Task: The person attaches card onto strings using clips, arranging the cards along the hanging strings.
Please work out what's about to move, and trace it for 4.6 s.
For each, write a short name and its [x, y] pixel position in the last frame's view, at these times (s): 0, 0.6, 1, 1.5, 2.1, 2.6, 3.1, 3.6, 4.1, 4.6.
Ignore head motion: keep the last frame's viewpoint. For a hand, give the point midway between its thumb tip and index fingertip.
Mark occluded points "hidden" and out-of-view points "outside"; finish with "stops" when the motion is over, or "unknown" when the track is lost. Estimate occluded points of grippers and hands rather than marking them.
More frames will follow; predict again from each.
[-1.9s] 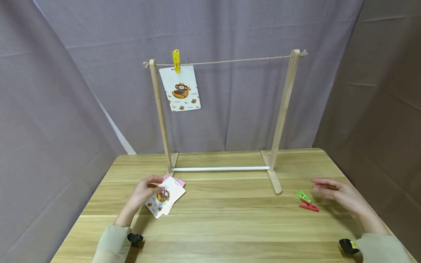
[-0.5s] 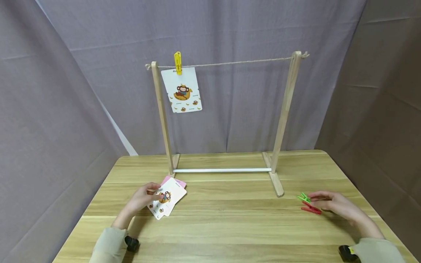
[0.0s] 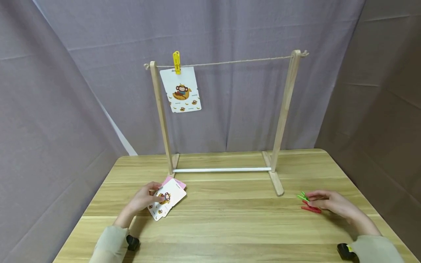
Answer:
red clothespin: [312, 208] [312, 208] [308, 207] [309, 208] [312, 207] [315, 200] [317, 200] [318, 194] [319, 191] [320, 188]
right hand: [313, 198] [312, 201] [311, 204] [314, 208] [318, 206] [319, 196] [318, 195] [321, 188] [325, 186] [326, 184]

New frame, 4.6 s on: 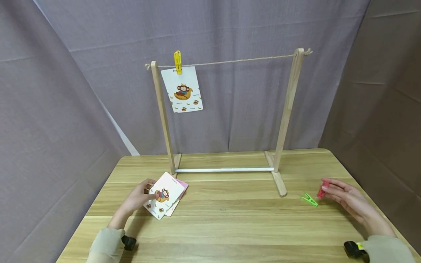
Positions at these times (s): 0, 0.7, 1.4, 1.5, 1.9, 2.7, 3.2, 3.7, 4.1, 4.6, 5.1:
white monkey picture card: [163, 195] [162, 189] [164, 181] [164, 180] [164, 175] [166, 167] [172, 160] [182, 151] [191, 144] [201, 137] [211, 129]
red clothespin: [324, 189] [326, 184] [328, 177] [327, 175] [327, 174] [326, 165] [327, 159] [328, 156] [327, 152] stops
left hand: [166, 189] [165, 182] [166, 176] [166, 174] [166, 171] [169, 164] [174, 158] [184, 149] [192, 143] [202, 136] [211, 128]
right hand: [330, 185] [334, 179] [337, 172] [336, 171] [335, 169] [335, 159] [336, 154] [337, 151] [335, 147] stops

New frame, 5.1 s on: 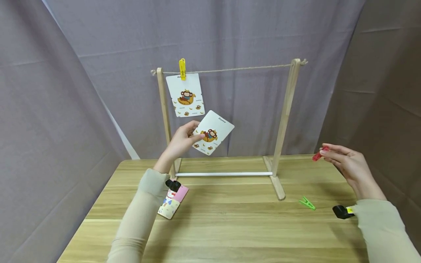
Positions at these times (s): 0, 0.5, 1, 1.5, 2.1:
white monkey picture card: [212, 133] [221, 123] [228, 110] [229, 100] hidden
red clothespin: [321, 153] [322, 150] [321, 142] [324, 128] hidden
left hand: [212, 132] [221, 123] [226, 110] [228, 101] unknown
right hand: [329, 148] [329, 144] [329, 136] [331, 123] unknown

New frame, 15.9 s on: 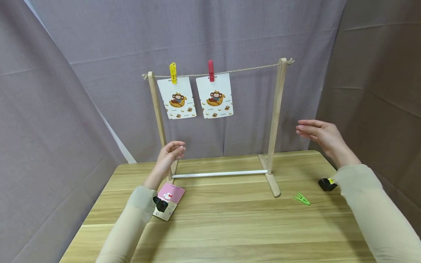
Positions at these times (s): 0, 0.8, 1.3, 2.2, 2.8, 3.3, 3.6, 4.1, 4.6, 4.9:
left hand: [192, 146] [185, 157] [183, 163] [181, 172] [170, 177] [167, 184] [167, 186] [167, 190] [167, 193] [168, 194]
right hand: [305, 126] [301, 136] [308, 141] [313, 157] [314, 167] [313, 177] [311, 181] [310, 185] [310, 188] [310, 189]

